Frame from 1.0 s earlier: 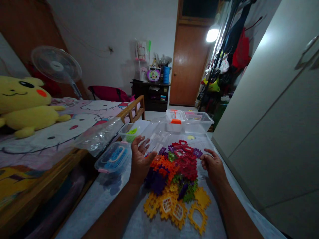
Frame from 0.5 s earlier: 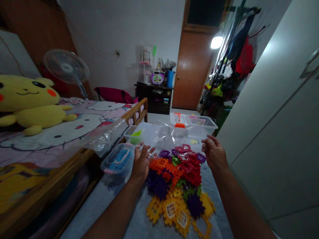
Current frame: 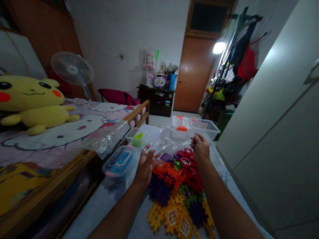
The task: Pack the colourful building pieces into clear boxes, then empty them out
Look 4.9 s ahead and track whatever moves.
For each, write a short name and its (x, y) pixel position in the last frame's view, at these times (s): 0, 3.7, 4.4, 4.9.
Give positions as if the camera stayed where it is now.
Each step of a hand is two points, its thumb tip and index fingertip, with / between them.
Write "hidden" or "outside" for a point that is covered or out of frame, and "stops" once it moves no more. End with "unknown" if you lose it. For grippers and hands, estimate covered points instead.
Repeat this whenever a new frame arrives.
large clear plastic box: (169, 145) (166, 127) (165, 129) (165, 129)
small clear box with pink latches: (120, 166) (120, 166) (120, 166) (127, 158)
clear lid with handle: (120, 160) (120, 160) (123, 155) (126, 152)
bunch of blue building pieces: (121, 163) (121, 163) (121, 163) (127, 158)
left hand: (151, 150)/(150, 146) (162, 129)/(158, 130) (142, 147)/(143, 142) (136, 163)/(131, 149)
right hand: (195, 135)/(197, 135) (197, 159)/(195, 157) stops

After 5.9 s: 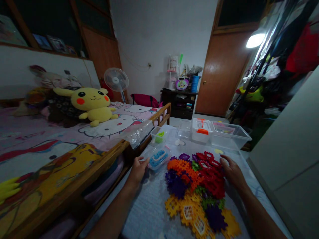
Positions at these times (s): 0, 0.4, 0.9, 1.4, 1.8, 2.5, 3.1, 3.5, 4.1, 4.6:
small clear box with pink latches: (159, 161) (161, 160) (178, 154) (185, 162) (185, 162) (188, 161) (181, 157) (180, 158) (178, 158) (186, 161)
clear lid with handle: (159, 156) (161, 155) (178, 151) (185, 160) (185, 159) (189, 158) (186, 154) (186, 151) (209, 157) (210, 158)
bunch of blue building pieces: (158, 159) (160, 159) (177, 155) (184, 162) (184, 162) (187, 160) (180, 158) (180, 158) (177, 158) (192, 165)
left hand: (149, 158)/(144, 158) (152, 158)/(147, 160) (163, 147)/(165, 147) (169, 150)/(172, 152) (170, 151)/(173, 152) (186, 174)/(173, 143) (183, 165)/(175, 145) (183, 166)/(175, 145) (176, 158)/(168, 142) (187, 158)/(181, 142)
right hand: (221, 158)/(219, 156) (174, 147)/(173, 150) (189, 143)/(187, 147) (200, 154)/(197, 158) (201, 156)/(195, 159) (204, 160)/(198, 158) (187, 165)/(187, 154) (190, 162)/(190, 159) (219, 150)/(211, 152) (220, 153)/(214, 154)

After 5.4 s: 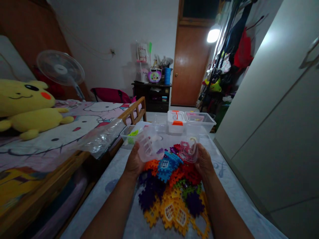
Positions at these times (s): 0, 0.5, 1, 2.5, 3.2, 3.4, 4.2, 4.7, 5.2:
small clear box with pink latches: (151, 145) (152, 144) (162, 149) (162, 148) (162, 149) (162, 150) (162, 152) (162, 151) (166, 148)
clear lid with handle: (188, 150) (176, 148) (167, 146) (163, 146) (162, 146) (162, 147) (162, 150) (162, 149) (166, 146)
left hand: (138, 141)/(145, 136) (141, 143)/(144, 135) (160, 159)/(157, 137) (151, 148)/(151, 135) (145, 140)/(151, 137) (146, 142)/(148, 136) (148, 143)/(149, 139) (148, 142)/(150, 138) (158, 148)/(154, 138)
right hand: (198, 144)/(195, 145) (180, 151)/(183, 150) (173, 156)/(177, 153) (179, 149)/(177, 147) (179, 152)/(179, 142) (178, 153)/(178, 142) (177, 151)/(176, 146) (173, 153)/(176, 147) (179, 149)/(179, 142)

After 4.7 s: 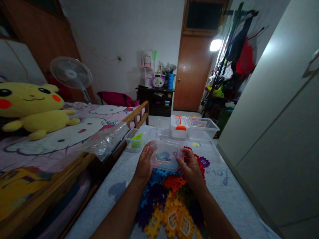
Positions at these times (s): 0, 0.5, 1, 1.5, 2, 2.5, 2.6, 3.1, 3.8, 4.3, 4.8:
small clear box with pink latches: (166, 156) (169, 153) (169, 153) (162, 143) (154, 136) (153, 125) (153, 124) (148, 119) (149, 124) stops
clear lid with handle: (166, 154) (169, 151) (169, 151) (162, 141) (154, 133) (152, 122) (152, 121) (148, 116) (149, 122) stops
left hand: (153, 146)/(154, 142) (162, 153)/(158, 143) (161, 152)/(156, 141) (154, 148)/(153, 146) (153, 141)/(149, 143) (151, 143)/(144, 137) (149, 143)/(143, 135) (142, 144)/(142, 139) stops
right hand: (177, 158)/(180, 152) (183, 155)/(183, 147) (183, 155)/(183, 147) (183, 155)/(183, 148) (157, 149)/(156, 138) (158, 135)/(155, 128) (157, 132)/(155, 126) (150, 125)/(149, 119) (149, 129)/(148, 126) stops

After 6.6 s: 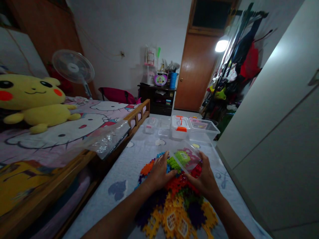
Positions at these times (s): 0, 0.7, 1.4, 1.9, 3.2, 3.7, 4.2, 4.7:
small clear lidless box: (184, 158) (207, 152) (172, 147) (146, 140) (140, 132) stops
bunch of blue building pieces: (160, 161) (160, 161) (160, 161) (160, 161) (160, 161) (160, 161) (164, 171) (145, 190)
bunch of lime green building pieces: (179, 160) (186, 166) (184, 167) (184, 167) (184, 167) (184, 167) (179, 169) (173, 176)
left hand: (175, 172)/(170, 154) (177, 174)/(180, 167) (164, 153)/(167, 147) (143, 144)/(140, 140) (145, 136)/(131, 128) (152, 159)/(148, 149) (168, 197)/(161, 163) (172, 187)/(170, 163)
right hand: (186, 172)/(198, 151) (201, 170)/(220, 154) (192, 159)/(191, 150) (169, 156)/(169, 148) (150, 140)/(148, 128) (195, 155)/(197, 150) (187, 169)/(186, 161) (177, 187)/(175, 167)

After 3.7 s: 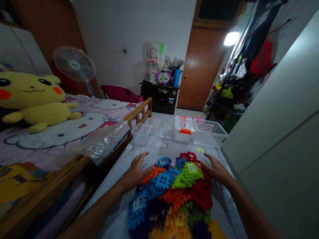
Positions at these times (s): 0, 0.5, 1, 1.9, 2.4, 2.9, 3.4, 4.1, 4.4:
bunch of blue building pieces: (159, 185) (164, 183) (140, 210) (121, 225) stops
bunch of lime green building pieces: (188, 175) (182, 177) (175, 186) (185, 179) (176, 183) (170, 176) (170, 198) (174, 193) (179, 202)
pile of colourful building pieces: (176, 198) (176, 202) (175, 203) (175, 201) (174, 199) (175, 196) (172, 200) (171, 193) (172, 194)
left hand: (152, 165)/(149, 154) (169, 212)/(162, 171) (174, 200)/(172, 172) outside/(196, 226) outside/(198, 226) (186, 208)/(193, 198) (159, 203)/(157, 180) (172, 226)/(164, 186) (174, 208)/(165, 175)
right hand: (201, 162)/(203, 155) (191, 180)/(190, 168) (180, 200)/(177, 176) (196, 176)/(199, 165) (189, 193)/(190, 168) (190, 186)/(189, 175) (166, 182)/(166, 163) (160, 168)/(163, 159) (163, 164)/(162, 164)

